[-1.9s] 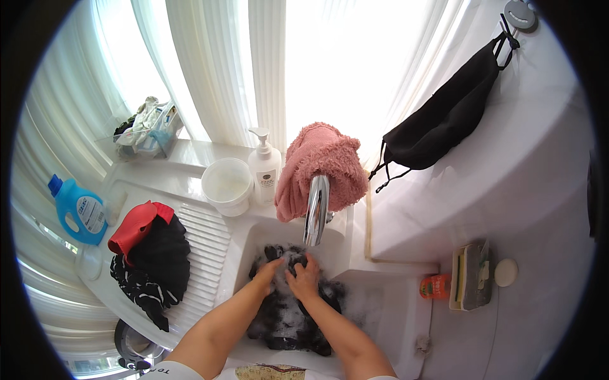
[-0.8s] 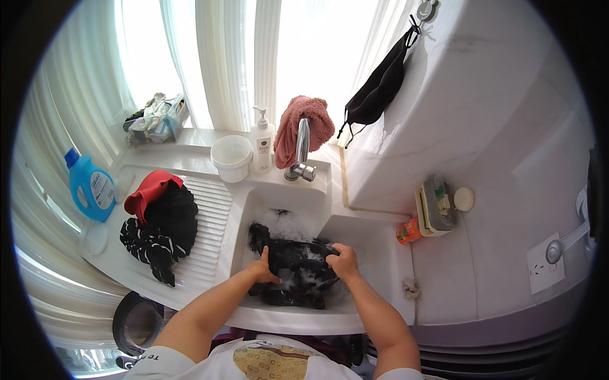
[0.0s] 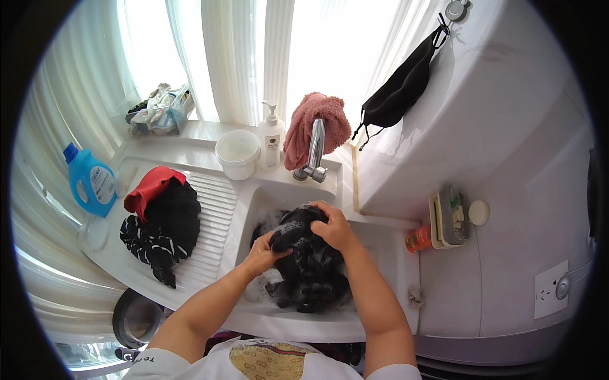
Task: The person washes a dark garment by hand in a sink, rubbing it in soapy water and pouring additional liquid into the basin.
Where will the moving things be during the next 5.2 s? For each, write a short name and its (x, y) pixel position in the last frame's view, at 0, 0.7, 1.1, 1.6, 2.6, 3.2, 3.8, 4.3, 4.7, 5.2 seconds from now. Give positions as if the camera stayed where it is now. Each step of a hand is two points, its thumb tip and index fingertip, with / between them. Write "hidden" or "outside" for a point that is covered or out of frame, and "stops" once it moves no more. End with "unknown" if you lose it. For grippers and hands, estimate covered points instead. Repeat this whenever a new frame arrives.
black garment: (304, 258) (301, 273) (304, 281) (298, 256) (305, 262) (309, 272) (303, 280) (308, 262) (304, 270) (306, 276)
left hand: (292, 249)/(291, 235) (282, 254)/(274, 250) (276, 274)/(273, 271) (263, 222)/(261, 205) (277, 218)/(289, 219) (278, 234)/(284, 242) (278, 259)/(277, 245) (279, 209)/(297, 214) (288, 222)/(291, 229) (272, 254)/(276, 240)
right hand: (310, 224)/(306, 208) (307, 267)/(303, 258) (328, 269)/(326, 264) (331, 245)/(330, 228) (280, 245)/(287, 229) (275, 244)/(281, 247) (300, 248)/(297, 232) (281, 241)/(299, 215) (289, 227)/(294, 232) (287, 249)/(289, 234)

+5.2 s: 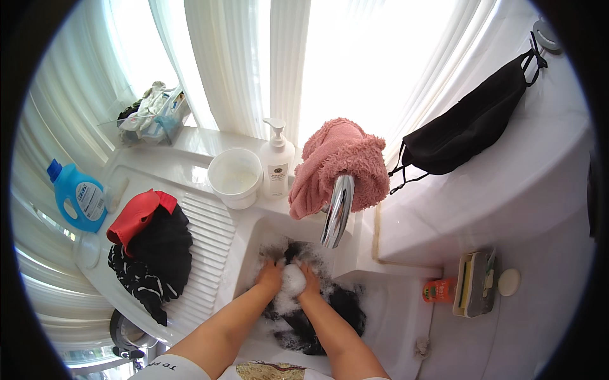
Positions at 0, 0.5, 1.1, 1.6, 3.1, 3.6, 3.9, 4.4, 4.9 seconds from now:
left hand: (275, 279)/(280, 263) (282, 254)/(288, 253) (278, 256)/(286, 268) (281, 274)/(275, 249) (294, 246)/(280, 237) (282, 251)/(280, 244) (287, 248)/(298, 257) (297, 272)/(296, 278) (281, 292)/(271, 278)
right hand: (292, 276)/(295, 260) (278, 280)/(286, 268) (272, 282)/(278, 280) (292, 274)/(299, 261) (318, 246)/(324, 251) (293, 260)/(296, 259) (278, 279)/(285, 277) (311, 258)/(313, 267) (324, 308)/(332, 298)

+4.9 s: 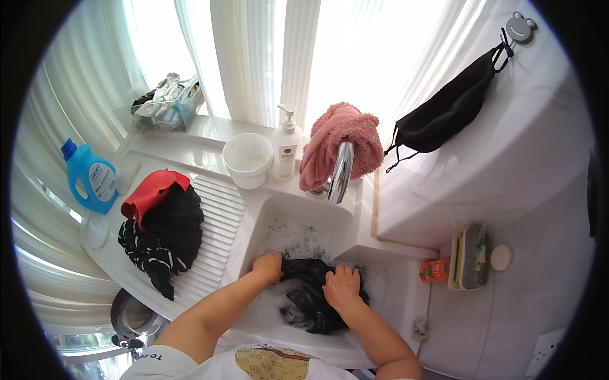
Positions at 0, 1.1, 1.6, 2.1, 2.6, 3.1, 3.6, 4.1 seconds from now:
black garment: (312, 294) (315, 288) (298, 270) (315, 288) (316, 282) (313, 275) (316, 288) (317, 284)
left hand: (284, 274)/(275, 260) (305, 255)/(300, 224) (275, 218)/(270, 207) (280, 253)/(281, 249) (287, 229)/(276, 234) (277, 236)/(271, 224) (287, 245)/(285, 231) (279, 239)/(289, 241)
right hand: (325, 288)/(333, 278) (313, 253)/(310, 257) (308, 281)/(316, 252) (303, 261)/(299, 241) (312, 259)/(309, 240) (323, 240)/(327, 232) (302, 245)/(308, 247) (310, 246)/(309, 249)

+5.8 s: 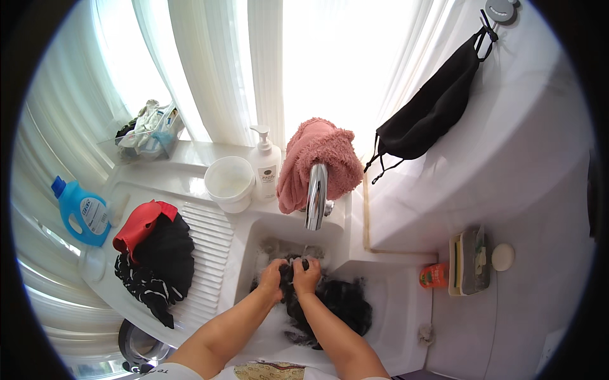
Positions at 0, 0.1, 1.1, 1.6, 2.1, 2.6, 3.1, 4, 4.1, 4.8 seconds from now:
black garment: (319, 304) (319, 306) (322, 307) (322, 302) (318, 309) (305, 305) (307, 294) (301, 294) (307, 297) (313, 308)
left hand: (277, 253)/(284, 259) (278, 255)/(285, 262) (285, 266)/(278, 257) (274, 259)/(284, 264) (279, 288)/(266, 273) (262, 274)/(265, 268) (269, 267)/(269, 247) (257, 255)/(262, 248) (267, 252)/(273, 249) (281, 277)/(290, 281)
right hand: (288, 264)/(293, 264) (291, 264)/(295, 265) (296, 275)/(303, 265) (268, 282)/(278, 278) (294, 273)/(299, 275) (305, 316)/(309, 285) (290, 266)/(299, 247) (307, 277)/(306, 265) (293, 295)/(291, 286) (271, 285)/(276, 288)

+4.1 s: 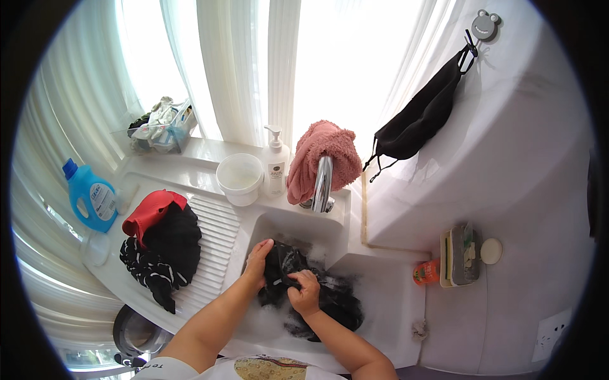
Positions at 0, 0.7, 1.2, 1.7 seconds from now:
left hand: (270, 244)/(275, 242) (282, 269)/(290, 273) (277, 269)/(280, 249) (269, 256)/(276, 247)
right hand: (293, 285)/(292, 276) (272, 275)/(277, 278) (296, 275)/(302, 259) (310, 268)/(308, 260)

